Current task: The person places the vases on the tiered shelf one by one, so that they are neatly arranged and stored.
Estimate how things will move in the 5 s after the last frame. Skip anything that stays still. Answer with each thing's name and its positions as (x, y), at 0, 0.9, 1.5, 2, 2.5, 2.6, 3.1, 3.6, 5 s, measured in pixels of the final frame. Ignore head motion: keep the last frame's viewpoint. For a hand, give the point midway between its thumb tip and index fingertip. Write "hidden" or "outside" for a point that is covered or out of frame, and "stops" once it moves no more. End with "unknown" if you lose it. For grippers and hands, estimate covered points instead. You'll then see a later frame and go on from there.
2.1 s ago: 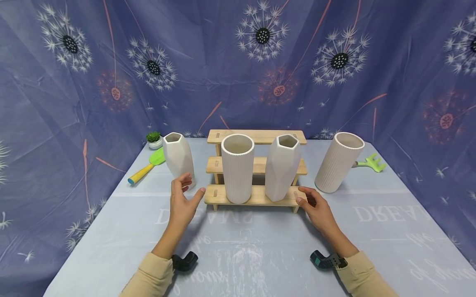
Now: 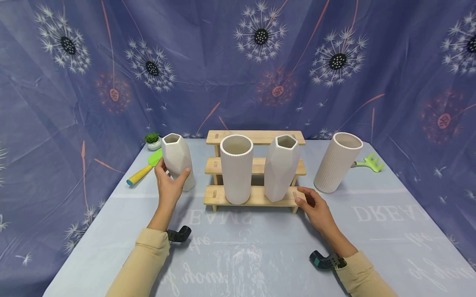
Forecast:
white faceted vase: (178, 161) (178, 161) (177, 161) (178, 161) (178, 161) (178, 161) (178, 161) (176, 159) (186, 139)
left hand: (174, 163) (177, 163) (179, 169) (180, 172) (181, 173) (181, 173) (181, 173) (181, 172) (192, 154)

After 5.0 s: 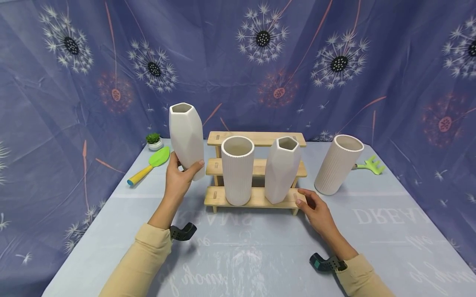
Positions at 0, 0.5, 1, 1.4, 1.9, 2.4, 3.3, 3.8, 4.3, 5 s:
white faceted vase: (187, 139) (190, 135) (196, 131) (198, 129) (204, 127) (206, 126) (211, 126) (211, 117) (211, 111) (215, 106)
left hand: (193, 155) (197, 151) (202, 148) (206, 146) (210, 143) (213, 142) (216, 142) (215, 134) (218, 128) (219, 122)

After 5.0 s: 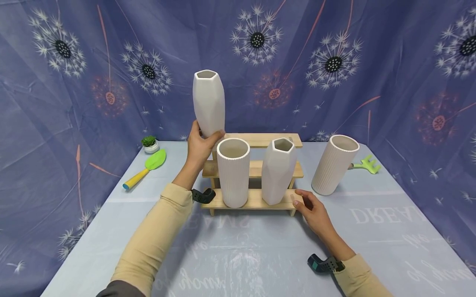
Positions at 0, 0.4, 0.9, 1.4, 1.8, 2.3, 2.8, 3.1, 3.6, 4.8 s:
white faceted vase: (210, 108) (212, 106) (218, 104) (224, 103) (229, 102) stops
left hand: (215, 124) (217, 123) (221, 122) (225, 120) (231, 121) (232, 123) (231, 124) (227, 126) (214, 129) (199, 168)

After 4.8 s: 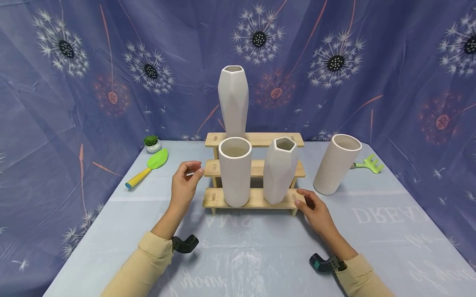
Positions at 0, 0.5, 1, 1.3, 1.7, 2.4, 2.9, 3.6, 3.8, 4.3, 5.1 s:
left hand: (200, 167) (203, 181) (211, 190) (212, 191) (210, 194) (214, 198) stops
right hand: (299, 197) (298, 197) (298, 197) (298, 197) (298, 197) (298, 197) (298, 197) (302, 197) (307, 197) (320, 197) (330, 193)

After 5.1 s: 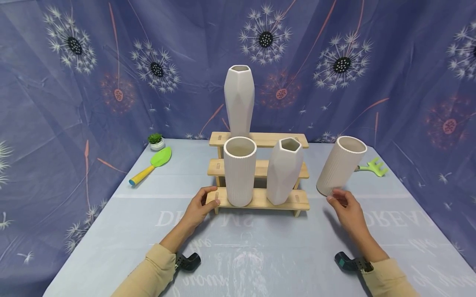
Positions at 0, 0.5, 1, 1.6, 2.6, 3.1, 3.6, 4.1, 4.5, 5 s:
right hand: (334, 195) (335, 193) (339, 192) (342, 190) (342, 184) (340, 181) stops

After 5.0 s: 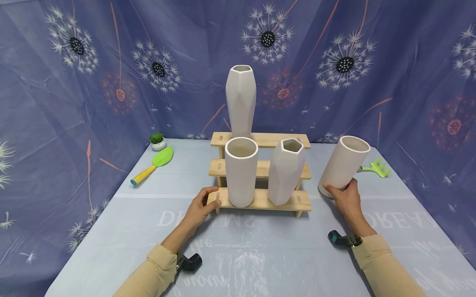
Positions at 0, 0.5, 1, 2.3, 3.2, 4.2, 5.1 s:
white ribbed cylindrical vase: (344, 167) (347, 164) (349, 156) (342, 132) (343, 118) (315, 106) (295, 105)
right hand: (339, 180) (342, 178) (340, 170) (327, 147) (326, 134) (306, 125) (290, 123)

